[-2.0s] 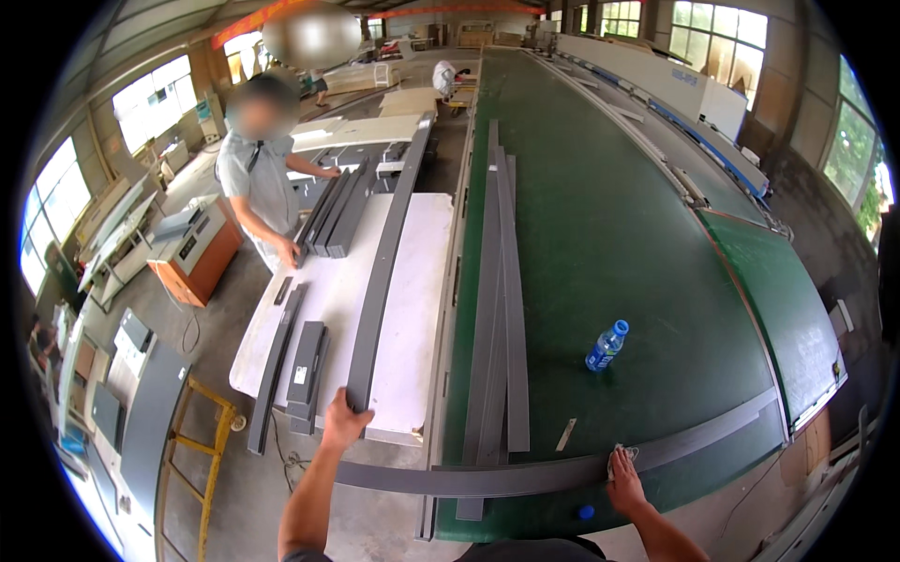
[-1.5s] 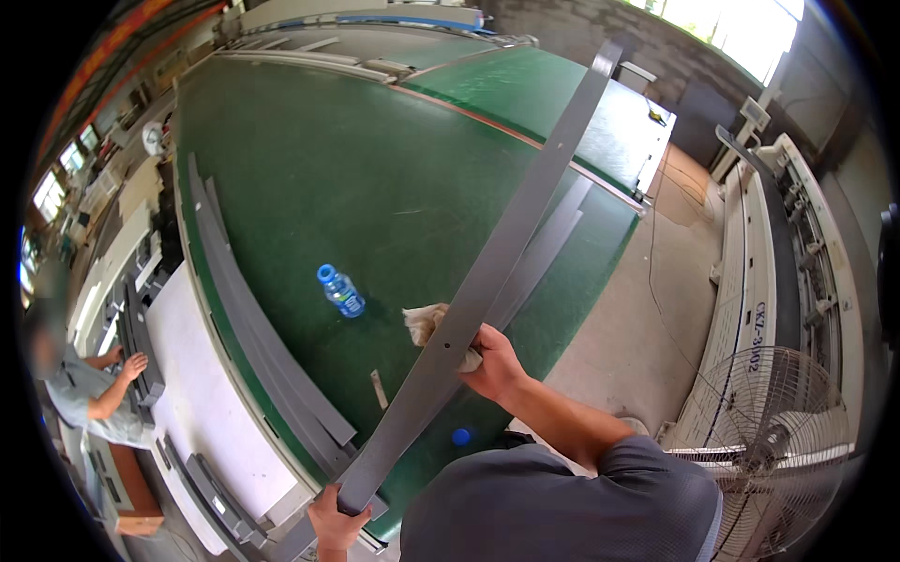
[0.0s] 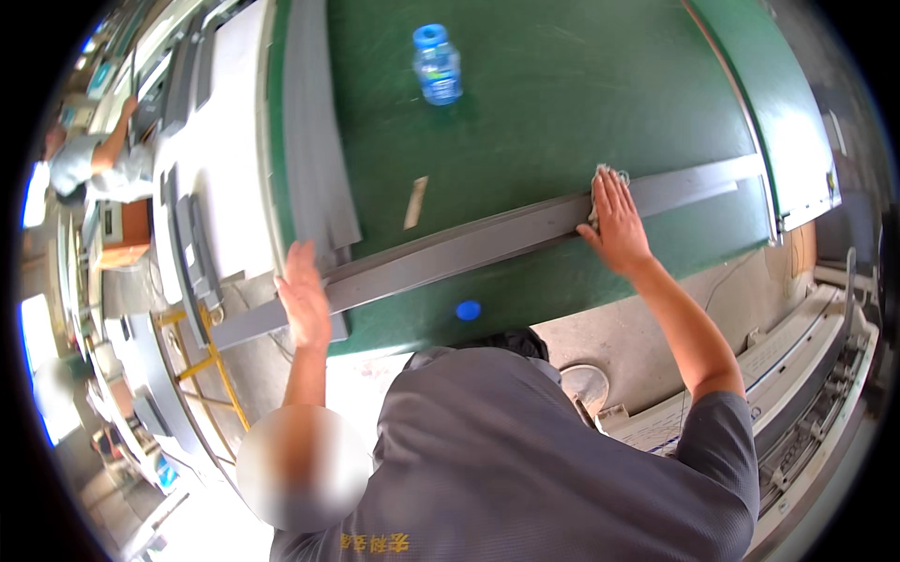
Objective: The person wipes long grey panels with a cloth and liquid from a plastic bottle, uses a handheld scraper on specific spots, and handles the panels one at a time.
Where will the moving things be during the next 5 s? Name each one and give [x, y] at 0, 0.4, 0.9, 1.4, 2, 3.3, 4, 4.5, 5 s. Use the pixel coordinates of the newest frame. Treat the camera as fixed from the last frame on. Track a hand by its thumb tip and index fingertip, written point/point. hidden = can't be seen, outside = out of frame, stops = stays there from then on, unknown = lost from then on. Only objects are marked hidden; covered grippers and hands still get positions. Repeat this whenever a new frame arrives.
crumpled off-white cloth: [606, 191] [355, 268] [343, 267] [409, 248] [561, 201] [660, 175] [622, 172] [735, 159] [642, 178]
long grey panel with a label at its tip: [541, 225] [485, 243] [483, 250] [483, 250] [643, 205] [711, 212] [709, 184] [709, 175] [696, 180]
left hand: [291, 281]/[305, 244] [249, 292]/[277, 253] [267, 294]/[287, 257] [271, 296]/[288, 259] [487, 265]/[483, 220] [538, 254]/[538, 209] [534, 248]/[541, 207] [536, 247]/[539, 197] [539, 245]/[542, 197]
right hand: [579, 224]/[595, 176] [368, 317]/[354, 263] [347, 323]/[331, 271] [394, 303]/[384, 249] [540, 251]/[550, 198] [648, 204]/[651, 179] [615, 213]/[616, 182] [701, 170]/[717, 151] [624, 219]/[641, 174]

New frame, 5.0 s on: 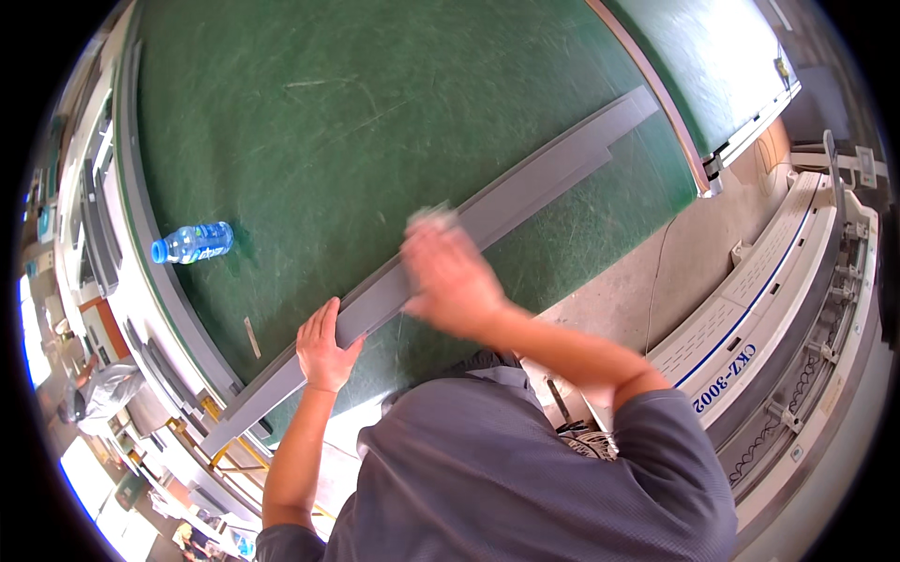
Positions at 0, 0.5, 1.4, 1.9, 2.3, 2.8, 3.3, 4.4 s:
crumpled off-white cloth: [432, 228] [472, 187] [578, 120] [621, 117] [575, 118] [432, 216] [293, 336] [234, 410]
long grey panel with a label at its tip: [485, 218] [502, 195] [501, 198] [516, 195] [472, 225] [335, 335] [274, 387] [250, 415]
left hand: [358, 335]/[335, 297] [357, 340]/[332, 303] [354, 343]/[328, 307] [353, 339]/[328, 302] [357, 335]/[327, 299] [223, 433]/[211, 428] [232, 438]/[243, 420] [223, 449]/[220, 433]
right hand: [420, 291]/[424, 228] [458, 229]/[476, 168] [546, 117]/[595, 94] [565, 118]/[619, 111] [529, 156]/[557, 110] [438, 276]/[412, 216] [319, 373]/[279, 335] [261, 433]/[232, 416]

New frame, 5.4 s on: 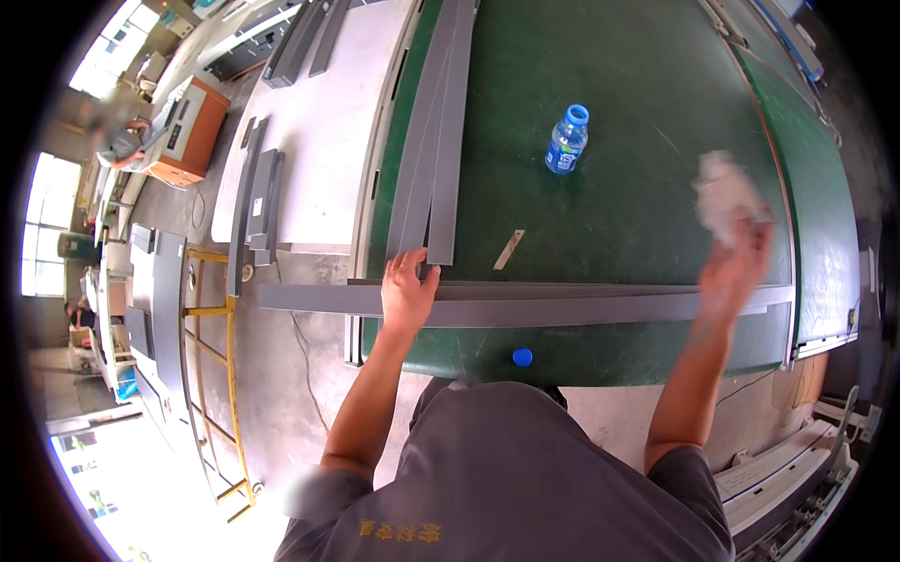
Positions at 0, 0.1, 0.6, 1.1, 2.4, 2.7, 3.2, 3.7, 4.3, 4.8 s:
crumpled off-white cloth: [727, 197] [602, 226] [531, 281] [596, 375] [629, 320] [616, 323] [587, 338] [608, 326] [530, 304] [571, 270]
long grey panel with a label at its tip: [591, 309] [591, 309] [591, 309] [635, 306] [600, 225] [615, 189] [634, 179] [647, 203] [656, 214] [651, 199]
extra-long grey panel: [513, 295] [513, 295] [513, 295] [533, 306] [541, 285] [552, 256] stops
plain grey panel: [562, 288] [562, 288] [562, 288] [589, 319] [592, 257] [602, 247] stops
shorter grey panel: [451, 119] [451, 119] [470, 79] [496, 99] stops
left hand: [440, 269]/[427, 250] [442, 253]/[417, 227] [478, 251]/[452, 215] [374, 335]/[375, 280] [433, 399]/[403, 366] [478, 323]/[466, 291] [469, 311]/[469, 272] [485, 350]/[495, 305] [471, 349]/[455, 309] [469, 355]/[450, 318]
right hand: [745, 216]/[752, 205] [634, 224]/[631, 209] [551, 260]/[545, 253] [578, 334]/[573, 349] [612, 282]/[620, 289] [619, 294]/[608, 289] [598, 331]/[590, 314] [611, 318]/[614, 298] [498, 334]/[498, 298] [544, 296]/[554, 247]

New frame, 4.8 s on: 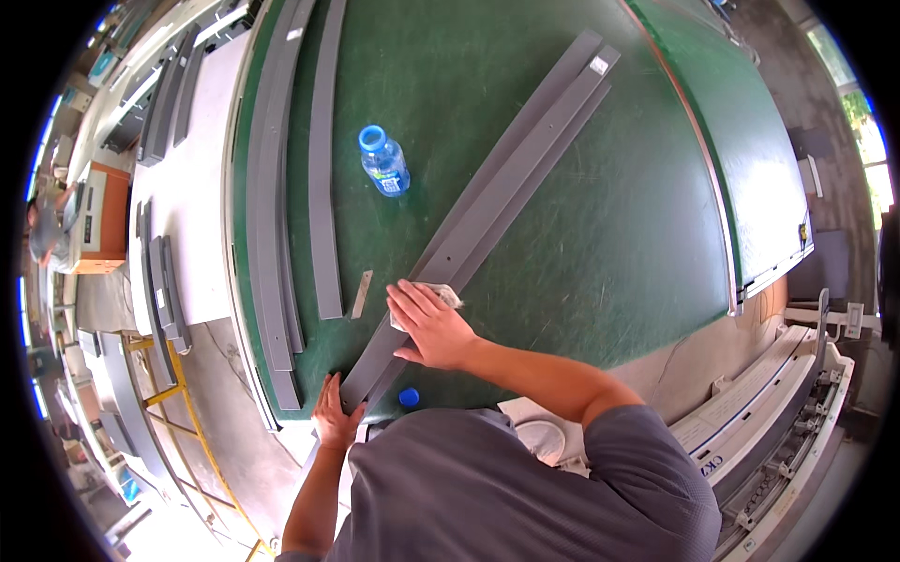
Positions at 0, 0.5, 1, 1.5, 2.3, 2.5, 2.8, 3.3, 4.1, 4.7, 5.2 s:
crumpled off-white cloth: [429, 301] [540, 143] [561, 107] [416, 317] [395, 356] [453, 346] [456, 355] [413, 303] hidden hidden [464, 367]
long grey panel with a label at its tip: [492, 205] [511, 183] [506, 194] [481, 212] [485, 197] stops
long grey panel with a label partway along: [267, 169] [267, 169] [267, 169] [267, 169] [267, 169] [282, 164] [274, 133] [309, 158] hidden hidden [476, 283]
left hand: [366, 400]/[336, 371] [367, 412]/[333, 384] [365, 418]/[332, 389] [378, 396]/[351, 370] [337, 364]/[310, 343] [302, 331]/[266, 315] [281, 319]/[261, 306] [303, 452]/[278, 419] [330, 432]/[323, 406] [330, 432]/[325, 397] [282, 426]/[270, 400]
right hand: [407, 335]/[404, 281] [499, 162]/[520, 125] [533, 117]/[554, 90] [415, 350]/[385, 315] [414, 362]/[384, 344] [460, 351]/[442, 323] [463, 363]/[446, 335] [427, 302]/[404, 292] [501, 379]/[486, 390] [515, 355]/[491, 354] [464, 370]/[460, 344]

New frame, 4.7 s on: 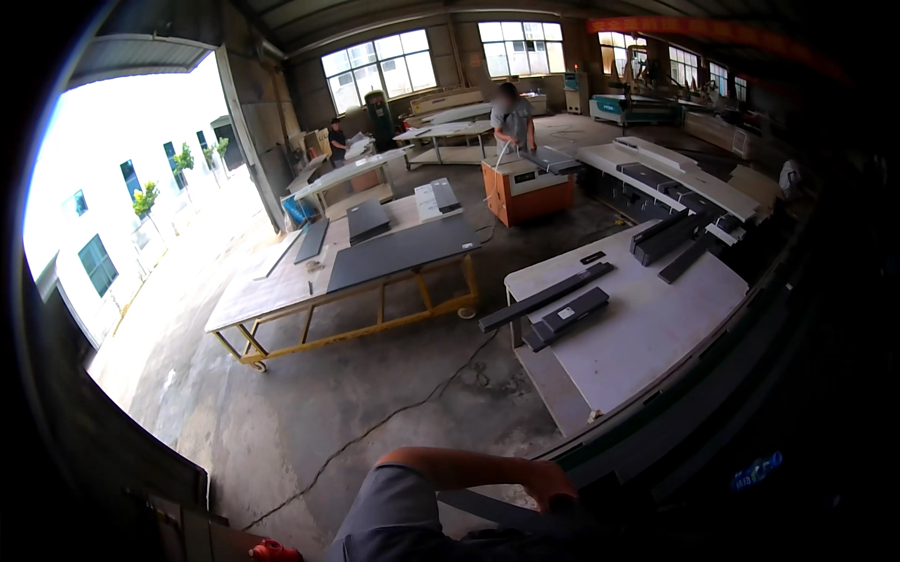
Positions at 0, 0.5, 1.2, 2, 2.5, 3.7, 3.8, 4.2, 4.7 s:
crumpled off-white cloth: hidden outside outside outside [623, 531] [547, 468] [547, 469] [544, 467] [554, 470]
left hand: [543, 513]/[576, 502] [521, 464]/[549, 451] [518, 425]/[514, 420] [516, 428]/[512, 425] [532, 444]/[528, 444] [533, 418]/[550, 454] [530, 418]/[550, 454] [547, 430]/[564, 458] [549, 436]/[564, 457]
right hand: outside outside outside outside [595, 536]/[636, 518] [512, 484]/[542, 459] [516, 489]/[541, 463] [518, 482]/[542, 451] [535, 486]/[554, 457]

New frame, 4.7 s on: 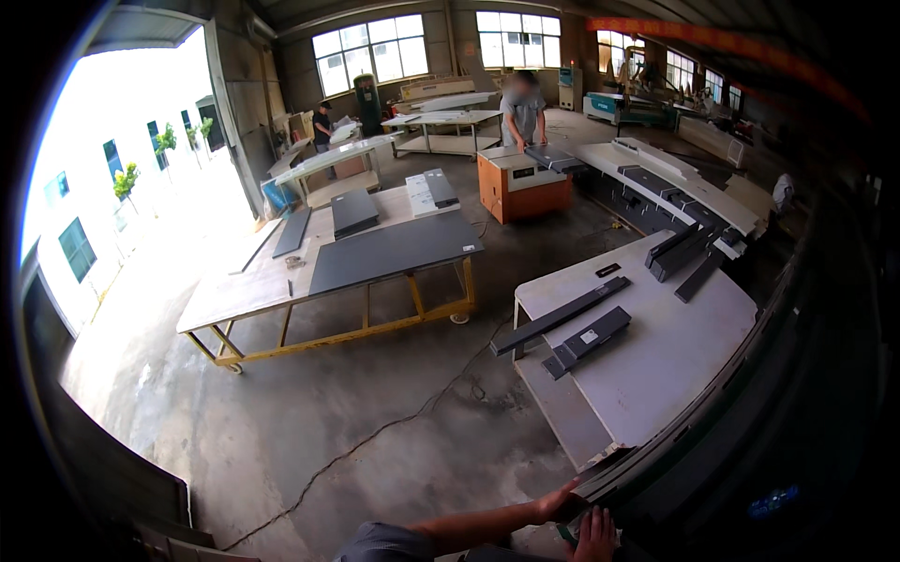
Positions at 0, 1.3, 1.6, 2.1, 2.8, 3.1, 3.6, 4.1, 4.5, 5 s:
crumpled off-white cloth: [588, 525] hidden hidden hidden hidden hidden hidden outside outside [757, 555]
long grey panel with a label partway along: hidden hidden hidden hidden hidden hidden outside [739, 560] [736, 561] [732, 556]
left hand: [575, 483]/[587, 501] outside outside outside outside outside outside/[636, 548] outside/[582, 542] outside/[582, 551] outside/[565, 554]

